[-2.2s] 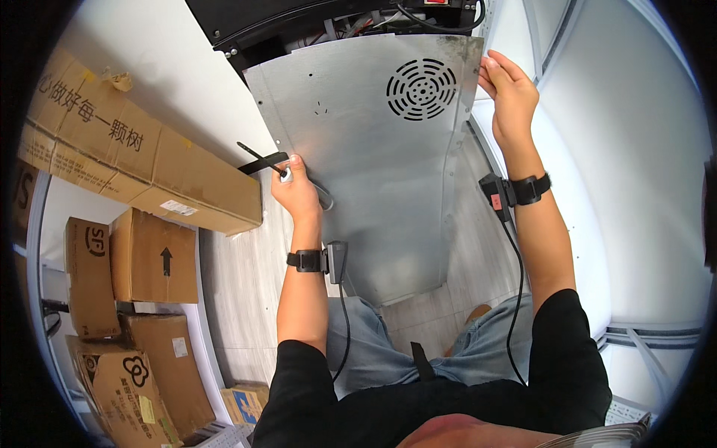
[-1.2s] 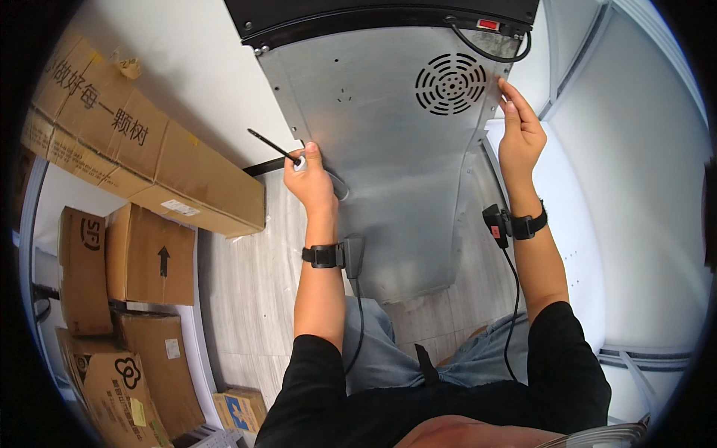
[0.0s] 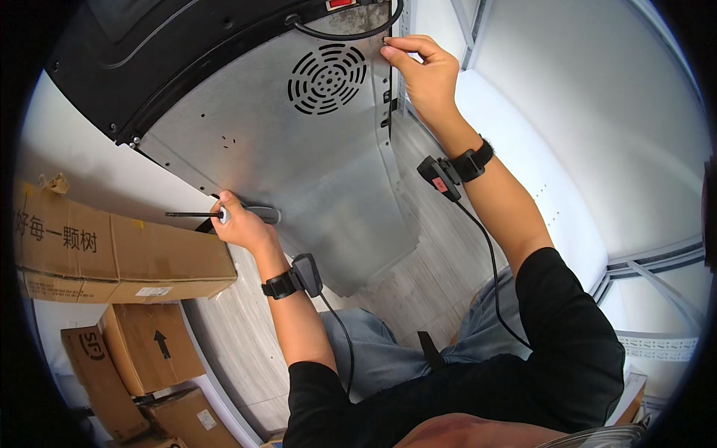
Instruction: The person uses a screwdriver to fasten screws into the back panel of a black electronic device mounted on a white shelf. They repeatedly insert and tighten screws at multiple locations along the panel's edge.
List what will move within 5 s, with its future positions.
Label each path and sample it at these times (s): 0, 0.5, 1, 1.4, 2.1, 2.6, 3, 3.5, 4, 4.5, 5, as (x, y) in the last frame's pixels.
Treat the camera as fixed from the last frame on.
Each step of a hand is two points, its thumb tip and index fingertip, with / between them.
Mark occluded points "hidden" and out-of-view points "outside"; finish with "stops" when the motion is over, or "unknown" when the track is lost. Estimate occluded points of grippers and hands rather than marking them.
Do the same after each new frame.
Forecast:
screwdriver with gray and white handle: (224, 215) (225, 214) (225, 214) (225, 214) (237, 213) (299, 207) (458, 128) (562, 184) (556, 193) (522, 147) (500, 165)
left hand: (222, 191)/(225, 198) (223, 191)/(226, 198) (223, 190)/(227, 198) (227, 189)/(231, 196) (238, 189)/(232, 192) (312, 189)/(307, 192) (466, 123)/(463, 120) (512, 172)/(508, 168) (512, 170)/(508, 169) (463, 168)/(460, 169) (389, 250)/(387, 244)
right hand: (385, 50)/(387, 44) (385, 46)/(388, 44) (385, 41)/(390, 34) (385, 41)/(390, 34) (387, 40)/(398, 33) (363, 164)/(360, 141) (475, 156)/(464, 144) (554, 188)/(556, 192) (549, 195)/(549, 198) (522, 164)/(516, 141) (522, 200)/(496, 166)

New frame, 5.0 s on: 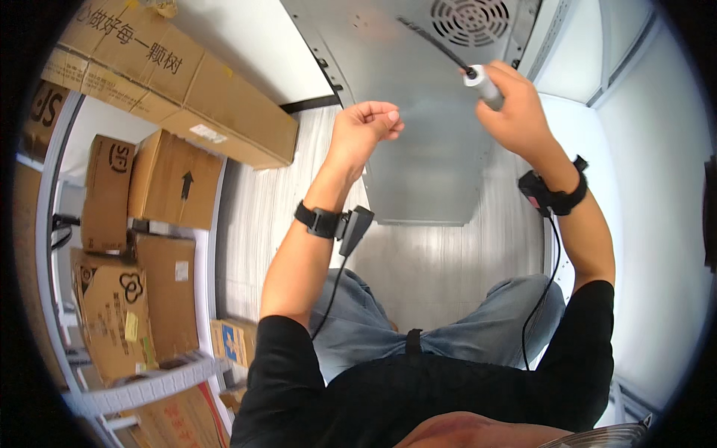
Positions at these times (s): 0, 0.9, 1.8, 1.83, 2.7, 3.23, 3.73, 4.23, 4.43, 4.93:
silver metal back panel with round vent: (423, 84) (423, 97) (427, 101) (425, 101) (415, 100) (418, 99) (419, 99) (420, 99) (419, 100) (420, 93)
screwdriver with gray and white handle: (476, 77) (372, 55) (378, 48) (378, 49) (373, 48) (373, 48) (373, 48) (372, 48) (371, 52) (413, 86)
left hand: (395, 114)/(396, 113) (374, 140)/(374, 141) (362, 136)/(362, 136) (355, 133)/(355, 132) (309, 33)/(308, 26) (306, 22)/(301, 24) (313, 17)/(291, 17) (311, 21)/(296, 18) (311, 22)/(298, 17) (316, 27)/(299, 26)
right hand: (490, 106)/(473, 77) (403, 61)/(358, 16) (409, 54)/(362, 12) (408, 53)/(361, 11) (408, 49)/(362, 11) (407, 48)/(362, 11) (408, 47)/(362, 11) (408, 48)/(362, 12) (408, 53)/(361, 16) (424, 95)/(403, 52)

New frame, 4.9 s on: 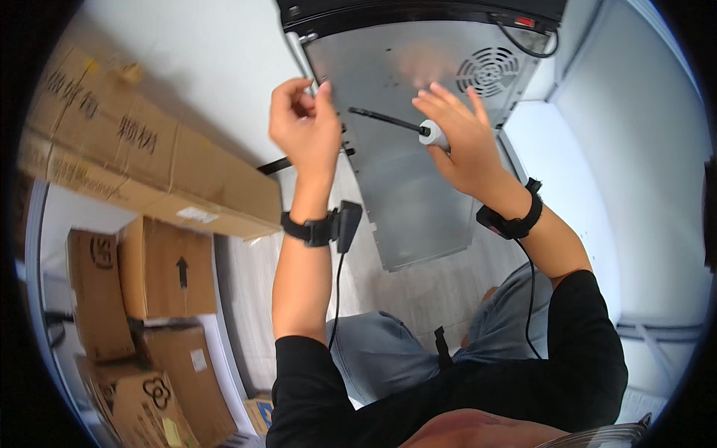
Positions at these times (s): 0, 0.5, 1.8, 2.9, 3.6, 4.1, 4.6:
screwdriver with gray and white handle: (430, 132) (546, 162) (572, 256) (557, 198) (556, 173) (558, 180) (551, 169)
small screw: hidden hidden hidden (520, 171) (509, 131) (516, 112) (513, 98)
left hand: (327, 83)/(310, 83) (471, 154)/(467, 159) (559, 224)/(557, 219) (516, 169)/(522, 173) (508, 127)/(511, 137) (513, 111)/(520, 115) (512, 101)/(516, 106)
right hand: (437, 138)/(420, 103) (549, 176)/(553, 152) (571, 262)/(572, 261) (566, 211)/(564, 198) (571, 196)/(571, 174) (564, 212)/(575, 196) (551, 207)/(565, 191)

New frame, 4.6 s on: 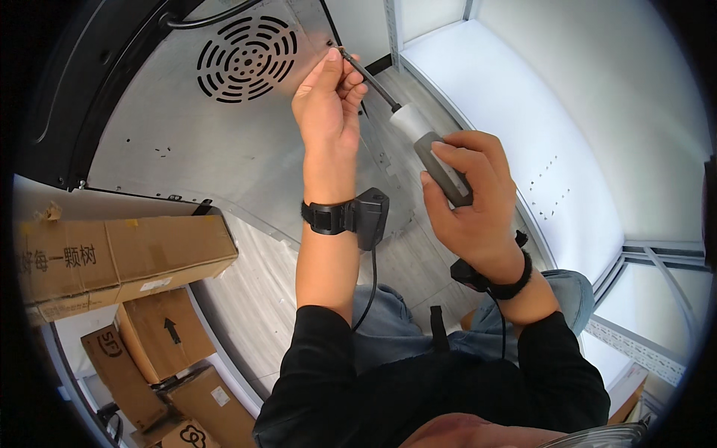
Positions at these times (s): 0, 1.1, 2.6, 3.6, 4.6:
screwdriver with gray and white handle: (409, 121) (394, 109) (386, 113) (379, 113) (524, 164)
left hand: (331, 51)/(344, 52) (345, 66)/(371, 63) (348, 58)/(364, 64) (354, 61)/(352, 47) (516, 125)/(513, 121)
right hand: (435, 176)/(441, 149) (421, 171)/(430, 131) (414, 180)/(434, 166) (405, 170)/(401, 181) (530, 187)/(527, 185)

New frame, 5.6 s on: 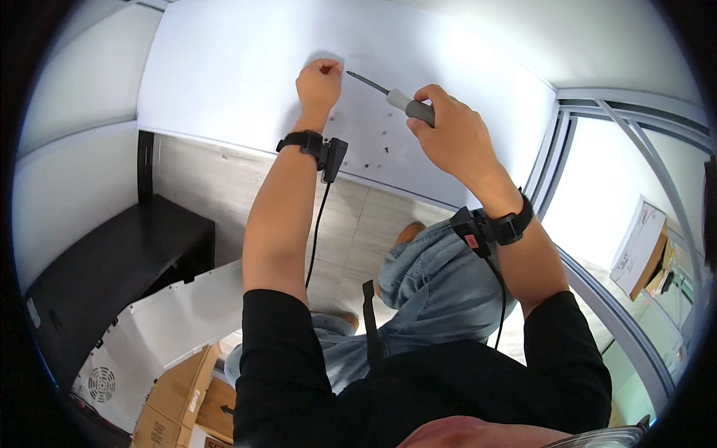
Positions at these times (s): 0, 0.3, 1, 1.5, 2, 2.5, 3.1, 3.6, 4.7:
screwdriver with gray and white handle: (398, 100) (316, 127) (219, 287) (216, 343) (204, 397) (191, 425) (185, 424) (183, 412) (179, 417)
small screw: (339, 69) (257, 122) (184, 296) (190, 342) (167, 383) (145, 397) (137, 392) (135, 391) (151, 427)
left hand: (337, 68)/(336, 67) (251, 126)/(258, 123) (184, 299)/(185, 296) (186, 343)/(187, 340) (165, 385)/(167, 381) (147, 399)/(147, 395) (140, 395)/(139, 389) (139, 393)/(138, 389) (148, 404)/(144, 396)
right hand: (417, 121)/(424, 106) (343, 147)/(347, 124) (240, 287)/(226, 275) (234, 343)/(219, 333) (234, 403)/(211, 393) (217, 432)/(201, 424) (209, 432)/(196, 424) (208, 429)/(196, 423) (206, 435)/(195, 427)

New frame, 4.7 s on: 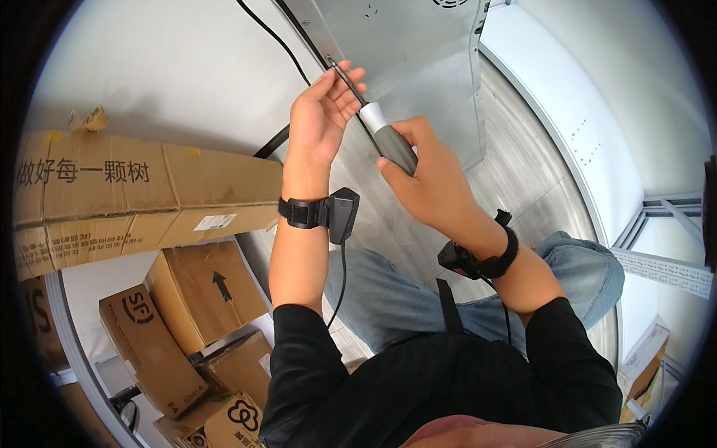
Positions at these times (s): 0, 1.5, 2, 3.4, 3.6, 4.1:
screwdriver with gray and white handle: (372, 115) (372, 114) (372, 111) (485, 121) (577, 112) (591, 147)
left hand: (332, 73)/(349, 65) (343, 65)/(358, 72) (342, 66)/(358, 67) (447, 84)/(443, 78) (527, 86)/(529, 92) (576, 118)/(574, 120)
right hand: (386, 162)/(401, 134) (396, 145)/(397, 158) (395, 145)/(397, 148) (508, 146)/(501, 134) (594, 128)/(587, 122) (598, 159)/(594, 155)

